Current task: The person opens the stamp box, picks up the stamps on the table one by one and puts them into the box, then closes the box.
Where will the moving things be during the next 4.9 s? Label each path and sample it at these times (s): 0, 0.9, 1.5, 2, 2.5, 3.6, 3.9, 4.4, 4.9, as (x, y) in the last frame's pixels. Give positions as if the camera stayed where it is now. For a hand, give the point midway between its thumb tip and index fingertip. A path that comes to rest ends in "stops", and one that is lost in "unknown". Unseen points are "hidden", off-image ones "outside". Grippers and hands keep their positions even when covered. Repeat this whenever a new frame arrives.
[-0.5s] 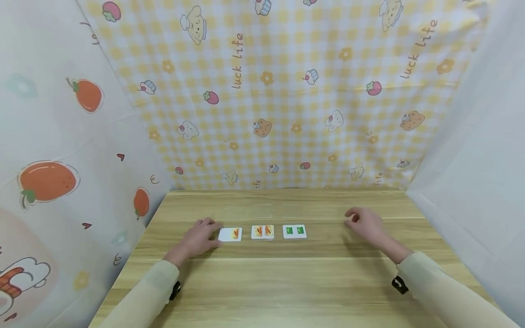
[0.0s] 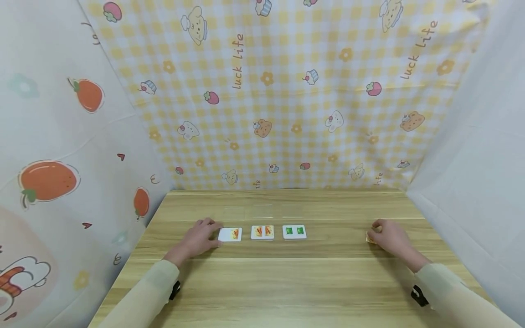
small yellow-orange stamp: (370, 238) (368, 236) (368, 238) (362, 234) (347, 228) (293, 221) (273, 221) (247, 218) (231, 225)
right hand: (369, 231) (366, 237) (368, 238) (361, 232) (347, 226) (291, 220) (271, 220) (245, 216) (229, 223)

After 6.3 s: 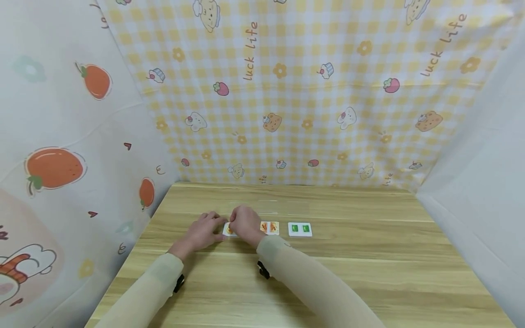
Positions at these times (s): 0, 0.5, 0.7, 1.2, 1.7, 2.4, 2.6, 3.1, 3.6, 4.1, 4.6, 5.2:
left hand: (224, 231) (224, 231) (223, 231) (225, 230) (233, 219) (272, 222) (280, 224) (289, 229) (291, 230) (291, 230) (287, 218) (292, 229)
right hand: (228, 226) (228, 226) (228, 225) (234, 214) (260, 197) (288, 196) (295, 199) (298, 209) (299, 212) (300, 212) (301, 215) (302, 229)

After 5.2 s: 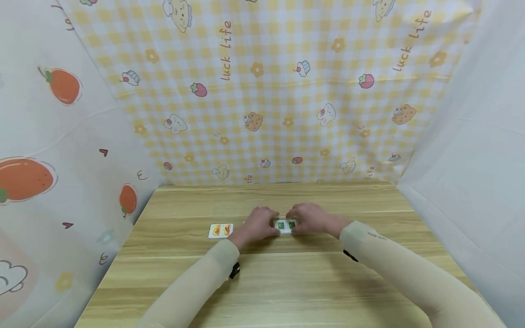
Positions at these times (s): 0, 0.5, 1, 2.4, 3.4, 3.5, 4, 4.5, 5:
left hand: (277, 227) (278, 229) (277, 230) (262, 211) (256, 207) (256, 208) (254, 207) (253, 211) (254, 220)
right hand: (286, 227) (286, 229) (285, 231) (286, 229) (289, 229) (289, 229) (288, 229) (272, 216) (256, 223)

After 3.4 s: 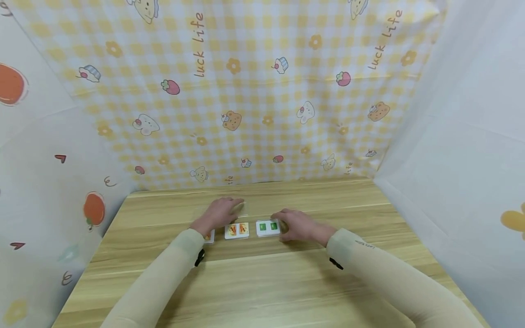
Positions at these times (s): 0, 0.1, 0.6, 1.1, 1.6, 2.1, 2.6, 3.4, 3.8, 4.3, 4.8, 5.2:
clear-lidded box with orange stamps: (208, 236) (208, 236) (208, 236) (208, 236) (208, 236) (208, 236) (208, 236) (208, 236) (208, 236) (208, 236) (183, 242) (183, 241)
left hand: (237, 210) (237, 210) (235, 209) (234, 214) (235, 223) (236, 229) (235, 230) (235, 230) (229, 222) (210, 213) stops
right hand: (272, 230) (272, 230) (270, 230) (254, 218) (238, 226) (239, 233) stops

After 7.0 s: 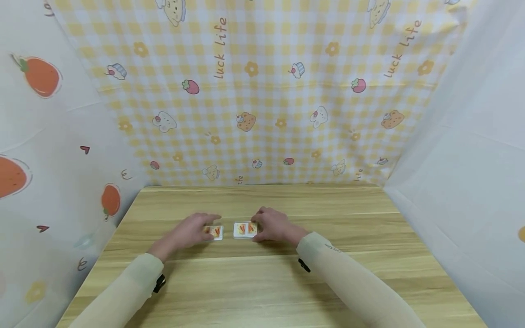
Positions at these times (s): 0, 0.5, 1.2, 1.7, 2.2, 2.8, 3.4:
left hand: (214, 229) (215, 232) (214, 234) (214, 233) (214, 234) (203, 235) (201, 235)
right hand: (248, 232) (248, 232) (248, 232) (248, 231) (241, 231) (217, 235) (216, 236)

